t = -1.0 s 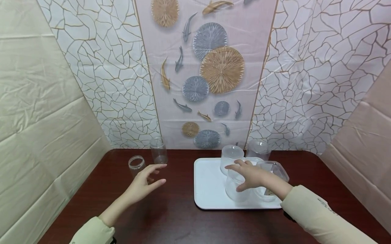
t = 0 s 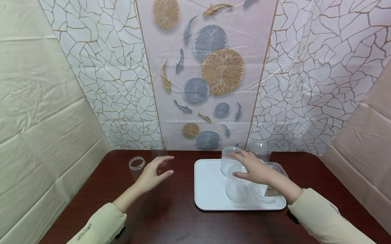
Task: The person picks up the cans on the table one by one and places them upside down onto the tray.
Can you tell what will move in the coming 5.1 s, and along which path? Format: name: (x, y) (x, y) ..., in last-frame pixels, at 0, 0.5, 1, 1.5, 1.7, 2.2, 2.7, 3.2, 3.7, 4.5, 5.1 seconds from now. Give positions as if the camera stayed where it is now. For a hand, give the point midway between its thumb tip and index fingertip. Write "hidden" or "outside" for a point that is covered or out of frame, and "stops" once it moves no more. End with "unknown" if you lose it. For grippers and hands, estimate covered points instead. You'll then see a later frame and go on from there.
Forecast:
wide clear plastic jar: (159, 152) (159, 152) (159, 152) (159, 152) (159, 152) (159, 152) (159, 153) (160, 152) (160, 147) (160, 146) (168, 148)
left hand: (178, 164) (179, 147) (178, 138) (175, 134) (173, 134) (170, 139) (170, 143) (170, 144) (170, 140) (168, 139) (174, 142)
right hand: (233, 163) (231, 160) (228, 164) (226, 171) (226, 172) (226, 177) (221, 180) (219, 181) (219, 181) (221, 179) (222, 177)

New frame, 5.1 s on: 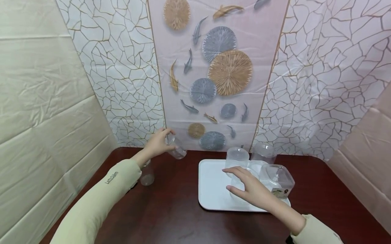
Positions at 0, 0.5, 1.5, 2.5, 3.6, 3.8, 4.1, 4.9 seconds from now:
wide clear plastic jar: (175, 146) (177, 144) (181, 148) (200, 155) (216, 160) (218, 161) (219, 163) (214, 165)
left hand: (180, 141) (180, 140) (179, 143) (193, 148) (209, 154) (210, 155) (212, 156) (208, 157)
right hand: (227, 177) (228, 175) (234, 166) (233, 158) (232, 157) (232, 158) (230, 159) (228, 165)

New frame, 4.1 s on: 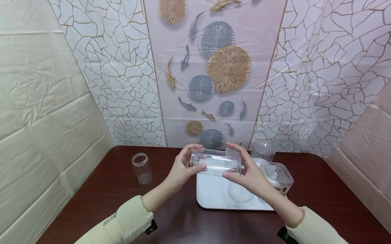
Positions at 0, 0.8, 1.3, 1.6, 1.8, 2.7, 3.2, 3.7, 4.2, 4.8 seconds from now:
wide clear plastic jar: (216, 162) (212, 164) (208, 165) (211, 163) (211, 162) (211, 160) (209, 162) (206, 167) (206, 163) (208, 159)
left hand: (209, 155) (205, 156) (201, 157) (194, 158) (192, 158) (187, 167) (182, 169) (176, 166) (170, 165) (174, 169)
right hand: (228, 157) (226, 164) (226, 163) (228, 161) (227, 160) (224, 157) (219, 159) (213, 163) (211, 156) (211, 152)

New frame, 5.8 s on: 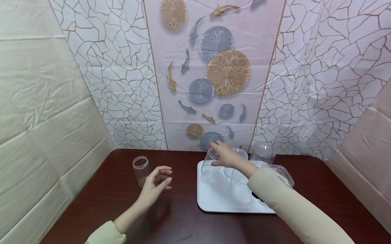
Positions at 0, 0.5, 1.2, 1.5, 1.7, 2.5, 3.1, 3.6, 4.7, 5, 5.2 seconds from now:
right hand: (213, 156) (212, 155) (212, 157) (211, 157) (211, 157) (209, 156) (210, 155) (213, 154) (217, 154) (220, 158) (222, 158)

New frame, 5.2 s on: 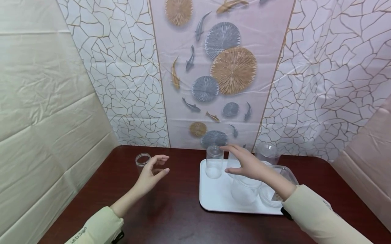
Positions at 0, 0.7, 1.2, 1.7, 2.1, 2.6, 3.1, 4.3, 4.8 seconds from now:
slim clear plastic jar: (145, 168) (145, 168) (145, 168) (145, 168) (145, 168) (145, 168) (146, 169) (150, 167) (157, 162)
left hand: (173, 163) (175, 163) (176, 162) (173, 159) (168, 160) (162, 158) (157, 165) (156, 163) (161, 159)
right hand: (226, 158) (231, 162) (234, 165) (236, 166) stops

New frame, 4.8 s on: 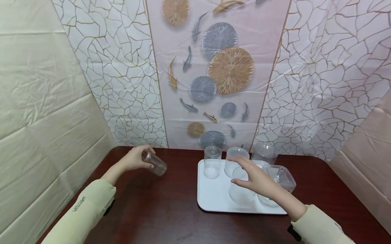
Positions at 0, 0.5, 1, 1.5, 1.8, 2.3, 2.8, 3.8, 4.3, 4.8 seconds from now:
slim clear plastic jar: (155, 163) (160, 158) (165, 154) (169, 150) (174, 149) (181, 149) (185, 149) (201, 162) (207, 166) (211, 166)
left hand: (159, 159) (161, 155) (164, 150) (167, 148) (172, 148) (178, 147) (181, 148) (196, 160) (203, 164) (207, 164)
right hand: (233, 168) (231, 168) (235, 167) (235, 163) (234, 162) (231, 164) (230, 159) (226, 162) (222, 163) (223, 165)

